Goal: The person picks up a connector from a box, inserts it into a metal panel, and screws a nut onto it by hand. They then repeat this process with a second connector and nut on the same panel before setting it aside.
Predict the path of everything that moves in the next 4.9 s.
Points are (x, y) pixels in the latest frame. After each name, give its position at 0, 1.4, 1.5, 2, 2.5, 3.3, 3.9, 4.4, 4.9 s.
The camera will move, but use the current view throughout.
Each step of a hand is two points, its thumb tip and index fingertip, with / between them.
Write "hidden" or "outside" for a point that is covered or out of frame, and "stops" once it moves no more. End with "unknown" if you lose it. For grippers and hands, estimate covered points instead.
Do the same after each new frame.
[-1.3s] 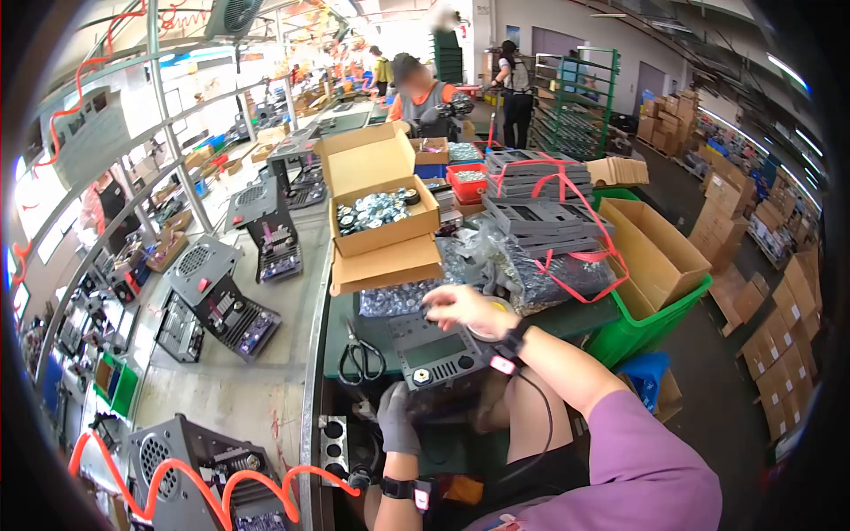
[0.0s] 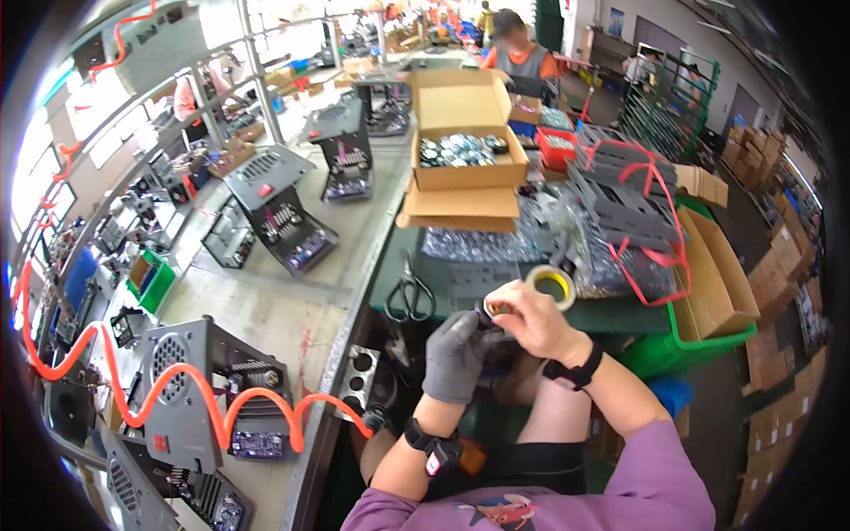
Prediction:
gray metal panel: (475, 289) (475, 289) (475, 289) (475, 289) (475, 289) (484, 301) (475, 309) (471, 306) (463, 308)
black and brass connector: (489, 312) (501, 311) (504, 315) (516, 346) (515, 346) (517, 332) (508, 334) (517, 331) (510, 334)
silver hex nut: (498, 309) (506, 305) (509, 309) (521, 342) (520, 340) (521, 342) (513, 347) (514, 329) (508, 332)
left hand: (466, 316)/(480, 309) (480, 313)/(499, 308) (482, 318)/(502, 313) (500, 351)/(515, 342) (498, 349)/(513, 342) (500, 346)/(512, 332) (496, 346)/(512, 339) (504, 346)/(516, 339) (501, 355)/(517, 342)
right hand: (498, 308)/(498, 287) (515, 314)/(510, 304) (518, 317)/(514, 308) (520, 358)/(525, 343) (523, 354)/(525, 341) (519, 360)/(523, 348) (513, 361)/(517, 349) (518, 342)/(522, 332) (517, 342)/(520, 333)

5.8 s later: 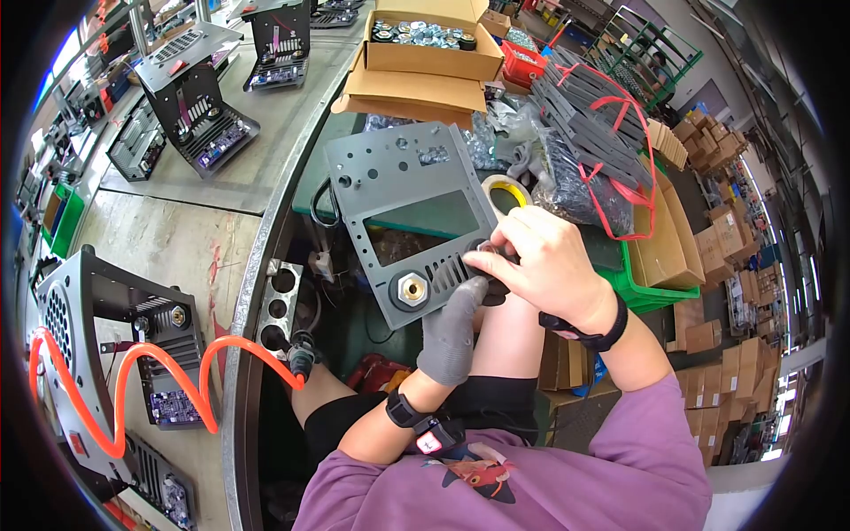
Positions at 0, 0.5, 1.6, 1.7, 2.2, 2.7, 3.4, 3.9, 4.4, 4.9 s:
gray metal panel: (413, 219) (396, 214) (683, 217) hidden hidden hidden hidden hidden hidden hidden
gray metal panel: hidden hidden (602, 144) (602, 144) (610, 130) (441, 210) (441, 203) (457, 199) (465, 193) (461, 192)
left hand: (472, 283)/(485, 262) (473, 273)/(483, 253) (543, 267)/(540, 249) (542, 254)/(526, 234) (486, 217)/(477, 200) (423, 249)/(429, 245) (402, 245)/(405, 240) (396, 248)/(398, 242) (391, 250)/(394, 244) (384, 251)/(360, 238)
right hand: (483, 259)/(498, 243) (525, 266)/(506, 238) (698, 191)/(696, 193) (695, 160)/(694, 158) (586, 109)/(592, 112) (473, 75)/(470, 70) (415, 45)/(417, 39) (396, 61)/(383, 43) (403, 45)/(389, 25) (446, 196)/(426, 175)

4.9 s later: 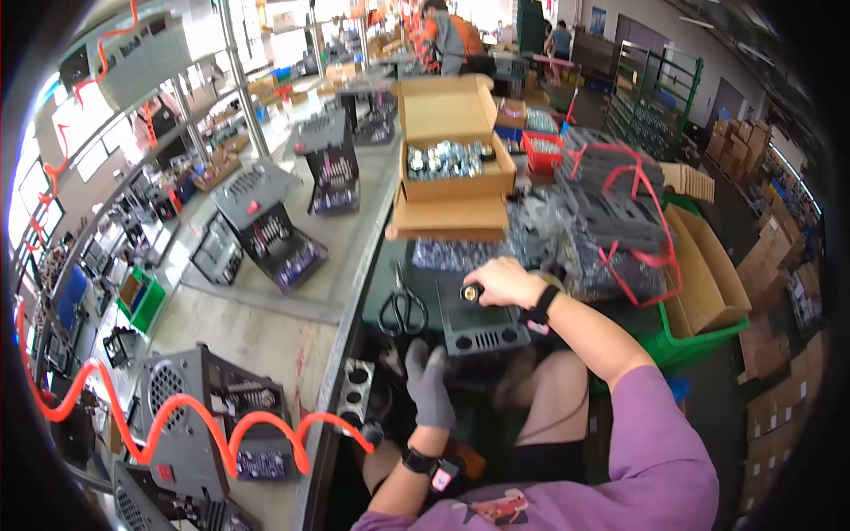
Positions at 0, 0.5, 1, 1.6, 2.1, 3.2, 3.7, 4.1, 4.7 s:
gray metal panel: (481, 319) (481, 319) (481, 319) (481, 319) hidden (465, 310) (462, 309) (459, 313) (456, 315)
black and brass connector: hidden (500, 329) (484, 357) (480, 319) (479, 300) (472, 342) stops
silver hex nut: hidden hidden hidden (484, 314) (483, 304) (479, 327) (481, 329) (474, 337) (478, 345)
left hand: (436, 351)/(418, 341) (475, 362)/(458, 337) (486, 374)/(479, 359) (459, 319)/(474, 314) (485, 331)/(483, 307) (465, 356)/(470, 336) (457, 350)/(472, 335) (456, 351)/(472, 339) (465, 358)/(477, 350)
right hand: (485, 300)/(468, 285) (519, 318)/(498, 307) (490, 340)/(484, 348) (494, 316)/(502, 272) (479, 315)/(483, 302) (475, 330)/(478, 332) (477, 336)/(480, 334) (472, 346)/(477, 339) (476, 350)/(477, 339)

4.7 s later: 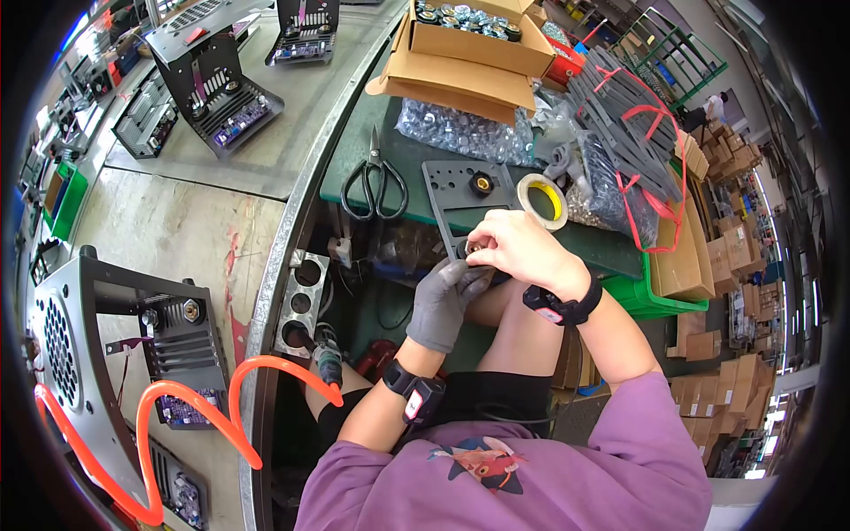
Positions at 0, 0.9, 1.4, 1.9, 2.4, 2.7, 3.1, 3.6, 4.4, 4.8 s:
gray metal panel: (469, 204) (469, 207) (482, 194) stops
black and brass connector: (467, 250) (463, 247) (440, 234) stops
black and brass connector: (482, 185) (482, 185) (471, 174) (512, 239) (519, 230) (495, 210) (493, 194) (507, 202) (520, 229) (478, 274)
silver hex nut: (473, 248) (465, 246) (440, 233) stops
silver hex nut: hidden hidden hidden hidden hidden (499, 205) (497, 189) (518, 196) (528, 225) (504, 250)
left hand: (457, 263)/(471, 255) (449, 262)/(462, 248) (409, 241)/(406, 234) (504, 263)/(507, 241) (517, 257)/(522, 236) (469, 211)/(490, 204) (465, 197)/(482, 188) (487, 216)/(496, 200) (499, 240)/(507, 223) (483, 281)/(483, 275)
right hand: (474, 256)/(475, 242) (503, 249)/(490, 239) (466, 189)/(463, 160) (534, 229)/(519, 206) (522, 201)/(518, 228) (531, 199)/(541, 167) (530, 183)/(538, 158) (530, 206)/(525, 183) (525, 247)/(529, 224) (503, 266)/(508, 255)

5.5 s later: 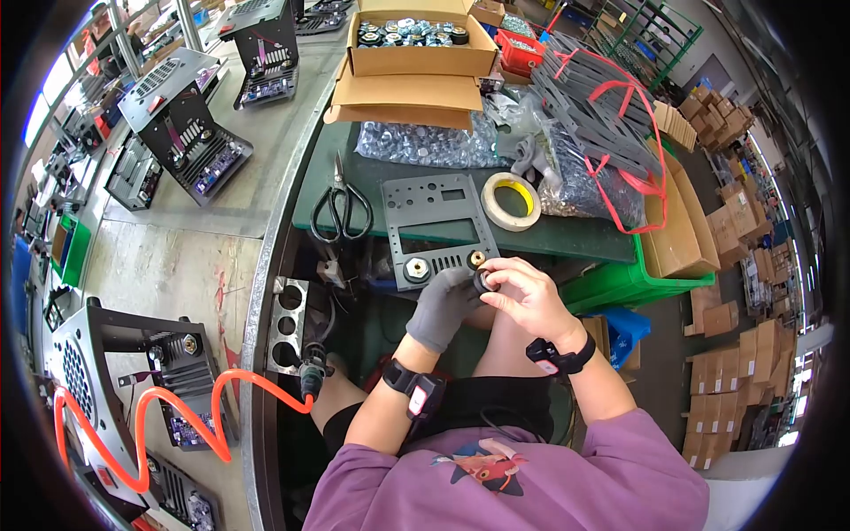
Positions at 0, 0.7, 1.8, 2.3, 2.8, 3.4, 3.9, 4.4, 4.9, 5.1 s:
gray metal panel: (437, 230) (431, 233) (391, 246) (618, 230) (708, 211) hidden hidden hidden hidden hidden
gray metal panel: hidden hidden hidden (678, 153) (678, 153) (650, 129) (447, 224) (419, 246) (405, 248) (397, 250)
black and brass connector: (417, 269) (417, 282) (405, 313) (502, 312) hidden hidden hidden hidden hidden hidden
silver hex nut: (417, 268) (417, 282) (405, 313) (501, 312) hidden hidden hidden hidden hidden hidden
silver hex nut: (486, 279) (486, 267) (472, 262) hidden hidden hidden hidden hidden hidden hidden
left hand: (455, 273)/(474, 266) (465, 286)/(488, 279) (470, 298)/(475, 281) (551, 319)/(551, 288) (555, 326)/(548, 287) (509, 281)/(501, 254) (409, 267)/(414, 255) (413, 265)/(423, 260) (419, 267)/(428, 259) (420, 266)/(427, 255)
right hand: (485, 299)/(490, 283) (493, 278)/(488, 257) (531, 289)/(513, 280) (557, 320)/(574, 271) (694, 222)/(694, 224) (568, 103)/(569, 93) (519, 232)/(493, 233) (379, 41)/(380, 35) (395, 35)/(397, 34) (378, 36)/(382, 34)

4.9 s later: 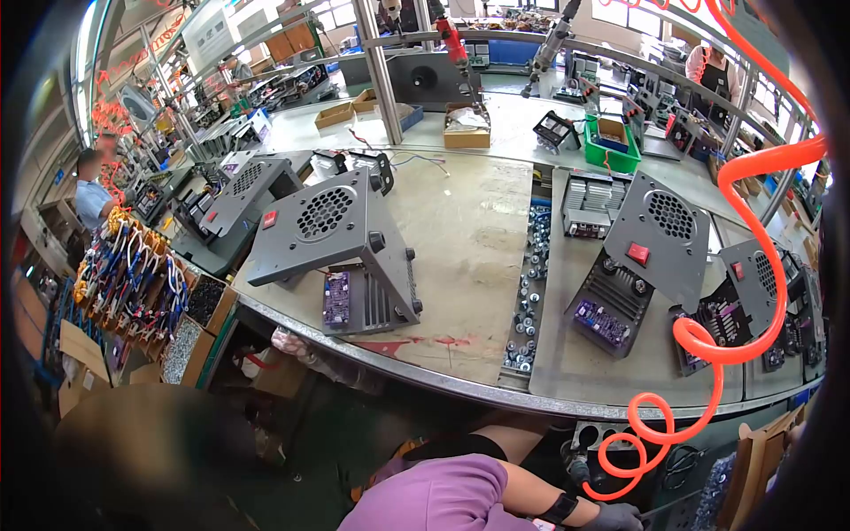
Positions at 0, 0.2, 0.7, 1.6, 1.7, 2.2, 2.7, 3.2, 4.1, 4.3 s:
black and brass connector: hidden hidden hidden hidden hidden hidden (687, 517) outside stops
black and brass connector: hidden hidden hidden hidden hidden hidden hidden outside outside (677, 530)
left hand: (641, 529)/(638, 530) (641, 529)/(640, 529) (636, 526)/outside (641, 521)/(639, 526) (644, 524)/(641, 528) (632, 524)/(630, 528) (635, 521)/(646, 503) outside (674, 525)/outside (679, 515)/(681, 524)

